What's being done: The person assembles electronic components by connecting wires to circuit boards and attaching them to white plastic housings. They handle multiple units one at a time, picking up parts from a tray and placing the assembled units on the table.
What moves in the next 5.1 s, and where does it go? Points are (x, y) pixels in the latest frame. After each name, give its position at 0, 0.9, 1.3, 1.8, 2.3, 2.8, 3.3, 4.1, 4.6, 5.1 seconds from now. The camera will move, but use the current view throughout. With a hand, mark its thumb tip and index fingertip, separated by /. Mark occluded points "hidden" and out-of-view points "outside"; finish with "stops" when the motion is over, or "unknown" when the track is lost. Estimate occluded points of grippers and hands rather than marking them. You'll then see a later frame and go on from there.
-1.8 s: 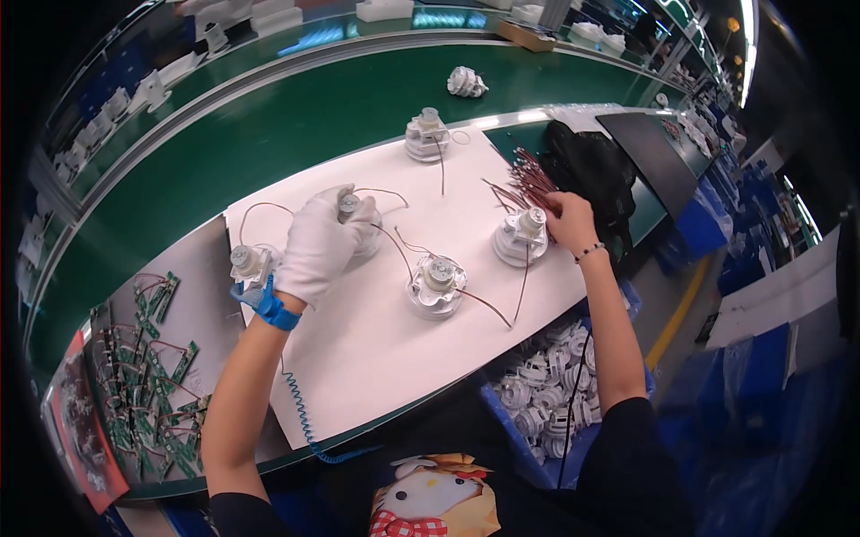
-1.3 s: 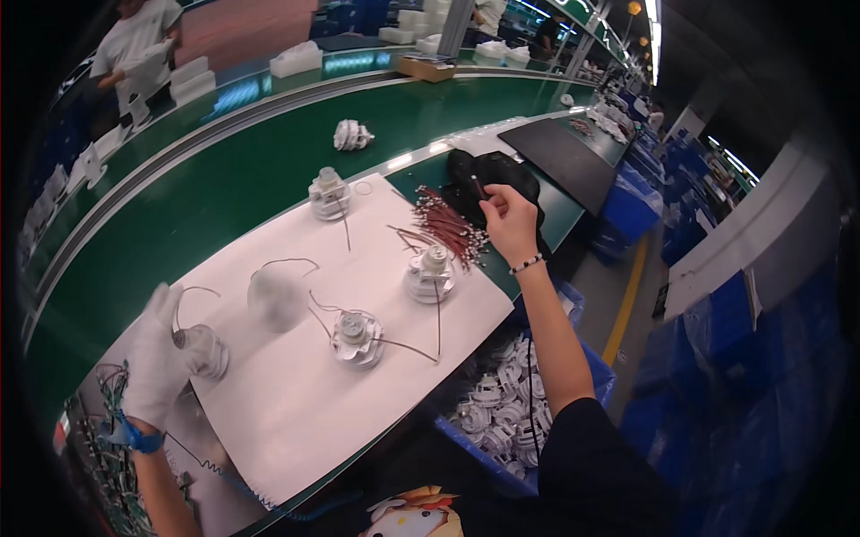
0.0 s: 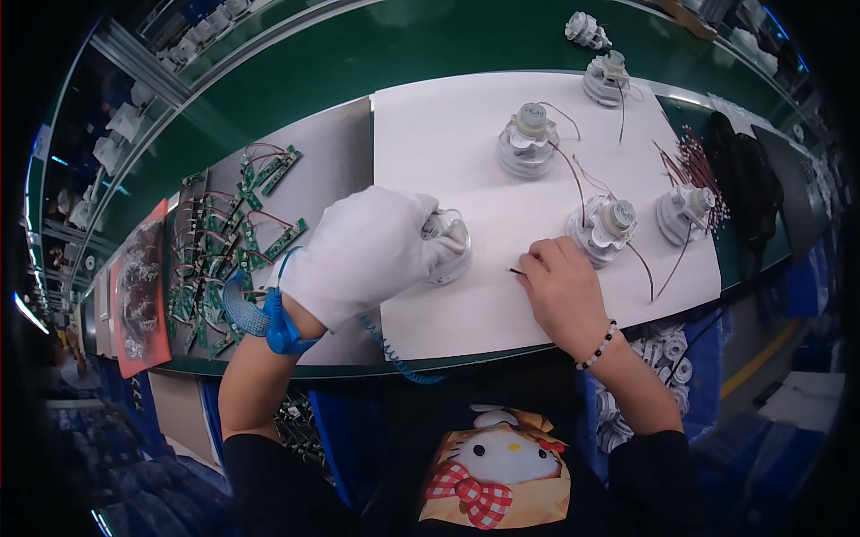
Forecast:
white plastic motor housing: (443, 247) (461, 241) (456, 240) (457, 241) (459, 243) (460, 245) (436, 212) (447, 154) stops
white plastic motor housing: (586, 30) (586, 30) (586, 30) (586, 30) (586, 30) (586, 30) (586, 30) (428, 45) (318, 10) (427, 211)
red and black connector wire: (517, 273) (514, 265) (476, 265) (472, 261) (474, 269) (474, 268) (495, 249) (506, 192) stops
red and black connector wire: hidden hidden hidden hidden hidden hidden hidden (690, 183) (653, 208) (593, 247)
left hand: (436, 236)/(427, 218) (464, 215)/(425, 226) (460, 216)/(456, 198) (455, 227)/(457, 219) (461, 233)/(464, 223) (461, 234)/(462, 231) (432, 180)/(429, 172) (423, 53)/(421, 35) (338, 23)/(335, 26) (445, 239)/(410, 179)
right hand: (531, 280)/(533, 277) (520, 283)/(509, 263) (479, 276)/(472, 275) (472, 269)/(470, 272) (471, 274)/(473, 283) (468, 265)/(472, 273) (525, 305)/(528, 269) (693, 180)/(697, 175) (711, 170)/(710, 169) unknown

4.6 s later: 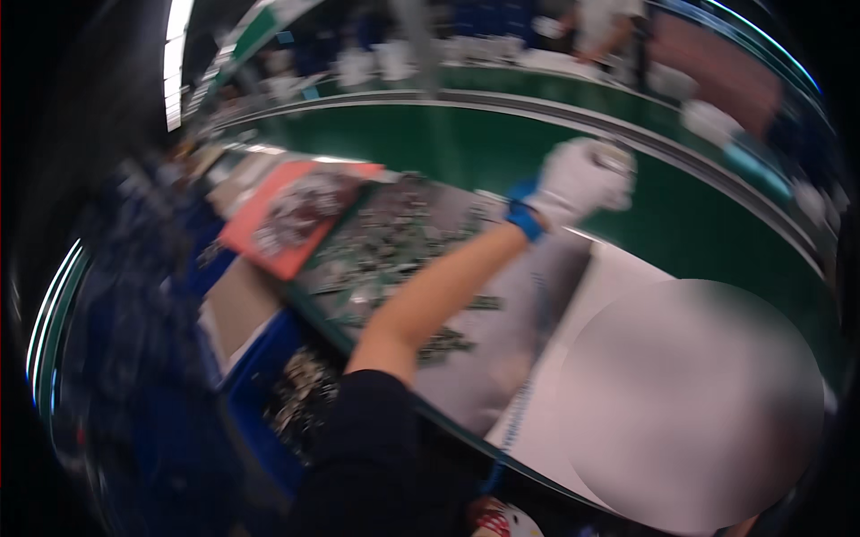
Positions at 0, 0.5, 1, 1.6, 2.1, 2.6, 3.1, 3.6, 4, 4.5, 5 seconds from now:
white plastic motor housing: (614, 164) (593, 376) (581, 422) (576, 415) (572, 413) (569, 414) (560, 412) (639, 391) stops
red and black connector wire: (717, 448) (663, 456) (576, 455) (571, 422) (567, 424) (563, 431) (561, 428) (653, 439) stops
left hand: (615, 179)/(610, 176) (590, 399)/(598, 345) (549, 435)/(563, 365) (553, 433)/(574, 378) (553, 435)/(576, 381) (553, 438)/(582, 385) (548, 442)/(585, 391) (634, 397)/(667, 349) (567, 383)/(585, 320) (554, 388)/(571, 307) (547, 398)/(560, 288)

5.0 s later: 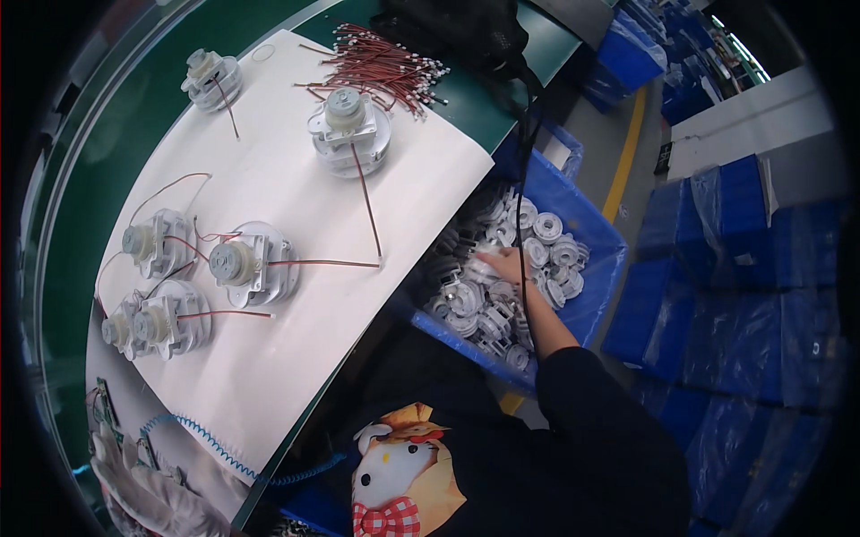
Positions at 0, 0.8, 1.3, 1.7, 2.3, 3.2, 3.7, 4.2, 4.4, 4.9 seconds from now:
white plastic motor housing: hidden (259, 420) (245, 407) (241, 413) (242, 410) (246, 409) (217, 400) stops
green circuit board pair with wires: hidden hidden hidden hidden hidden hidden hidden (208, 498) (211, 490) (265, 451)
red and black connector wire: hidden hidden (291, 397) (280, 406) (280, 410) (287, 405) (314, 359) (316, 367) (308, 374) (299, 396)
left hand: (160, 484)/(88, 442) (283, 437)/(226, 405) (265, 431)/(203, 401) (264, 431)/(198, 402) (266, 428)/(208, 403) (273, 433)/(220, 401) (194, 512)/(171, 500) (220, 506)/(212, 507) (224, 497)/(213, 498) (280, 471)/(274, 465)
right hand: (483, 256)/(501, 254) (285, 430)/(231, 388) (303, 391)/(291, 393) (286, 409)/(284, 405) (280, 411)/(283, 413) (286, 399)/(283, 398) (349, 386)/(328, 367) (344, 402)/(336, 402) (332, 404)/(327, 407) (320, 444)/(318, 443)

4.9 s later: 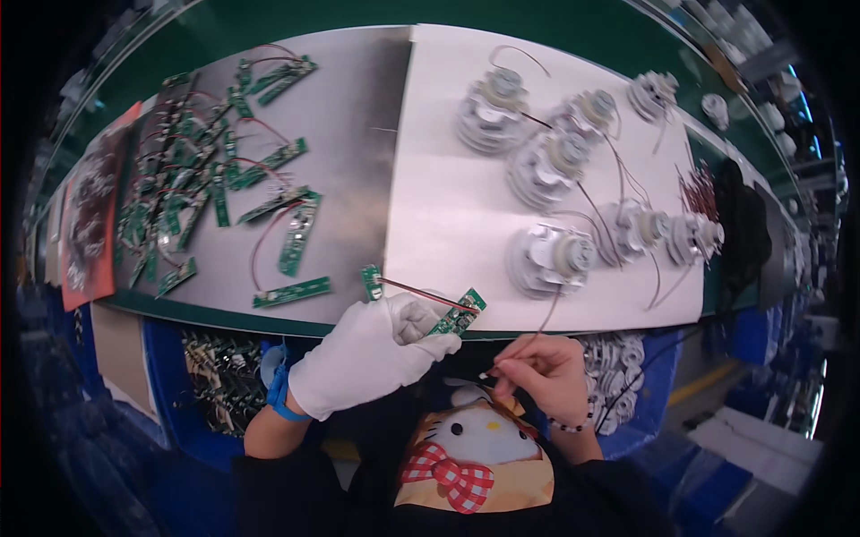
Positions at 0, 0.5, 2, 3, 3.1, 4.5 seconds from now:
green circuit board pair with wires: (450, 317) (463, 326) (483, 314) (499, 323) stops
red and black connector wire: (547, 320) (554, 318) (554, 296) (578, 313) (578, 313) (568, 322)
left hand: (444, 345)/(432, 333) (458, 353)/(449, 336) (469, 333)/(471, 339) (479, 350)/(475, 342) (479, 351)/(476, 342) (475, 365)/(480, 342)
right hand: (502, 362)/(498, 359) (500, 329)/(508, 327) (504, 338)/(509, 333) (520, 340)/(523, 332) (520, 340)/(523, 332) (508, 347)/(503, 320)

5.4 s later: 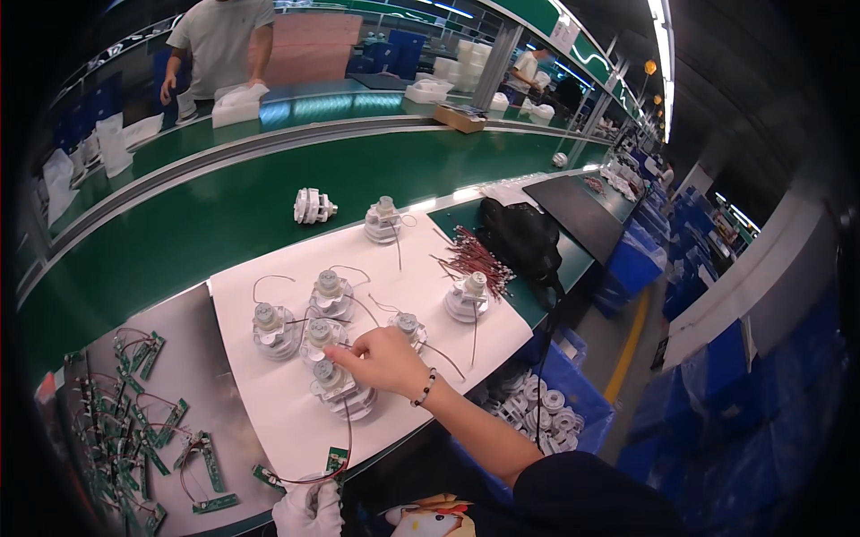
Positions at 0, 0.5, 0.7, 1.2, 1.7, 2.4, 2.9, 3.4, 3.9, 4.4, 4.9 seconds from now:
white plastic motor housing: (341, 387) (341, 387) (341, 387) (341, 387) (341, 387) (341, 387) (341, 387) (353, 398) (177, 181) (332, 198) (260, 220)
white plastic motor housing: (313, 207) (313, 207) (313, 207) (313, 207) (313, 207) (313, 207) (313, 207) (313, 207) (313, 207) (313, 207) (125, 268)
green circuit board pair with wires: (331, 466) (332, 467) (337, 456) (335, 448) (338, 446) (351, 449) (360, 452) (333, 447) (132, 307) (273, 197) (233, 221)
red and black connector wire: (349, 432) (363, 440) (367, 434) (354, 446) (355, 446) (367, 456) (376, 463) (369, 437) (251, 243) (318, 191) hidden
left hand: (329, 492)/(331, 483) (331, 494)/(329, 484) (335, 482)/(332, 472) (335, 479)/(327, 469) (338, 477)/(328, 463) (351, 486)/(339, 463) (355, 493)/(346, 465) (320, 465)/(317, 463) (276, 480)/(283, 470) (307, 485)/(305, 474) (305, 486)/(302, 474)
right hand: (329, 352)/(359, 365) (357, 325)/(358, 321) (349, 351)/(329, 331) (352, 434)/(340, 430) (354, 434)/(350, 432) (363, 436)/(363, 433) (356, 448)/(344, 432) (377, 430)/(348, 350) (234, 204)/(237, 65) (328, 203)/(361, 173) (149, 296)/(156, 243)

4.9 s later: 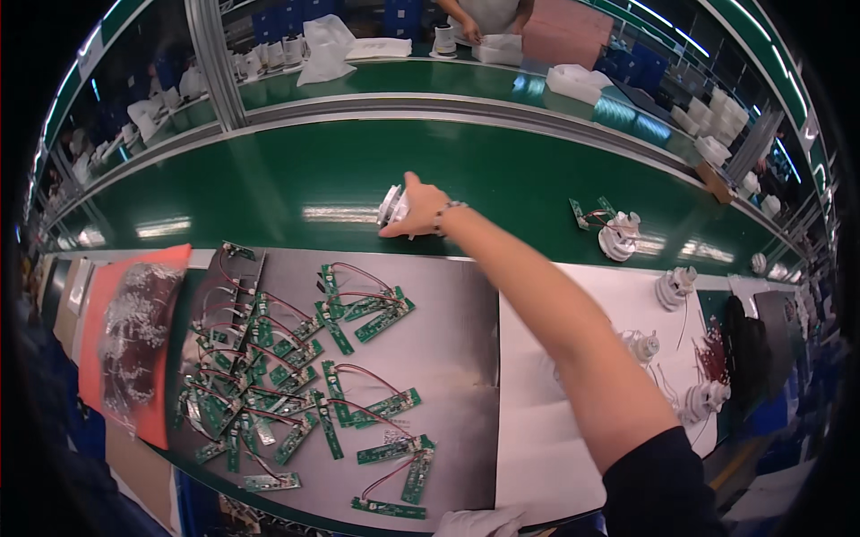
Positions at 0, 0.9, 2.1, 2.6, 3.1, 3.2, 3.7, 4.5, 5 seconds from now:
white plastic motor housing: (395, 209) (580, 443) (590, 459) (599, 468) (611, 472) (593, 469) (595, 461) (589, 467) (579, 459)
red and black connector wire: hidden hidden (690, 455) (585, 484) (587, 480) (587, 480) (619, 504) (622, 499) (580, 476)
left hand: (512, 524)/(517, 513) (462, 491)/(461, 476) (594, 463)/(578, 461) (597, 462)/(614, 440) (629, 456)/(637, 432) (608, 471)/(621, 448) (593, 471)/(573, 469) (628, 484)/(637, 462) (598, 472)/(589, 458)
right hand: (385, 237)/(410, 181) (553, 483)/(539, 461) (698, 439)/(695, 429) (582, 493)/(578, 494) (588, 483)/(583, 482) (587, 486)/(583, 485) (618, 483)/(615, 483) (622, 480)/(617, 479) (581, 482)/(575, 483)

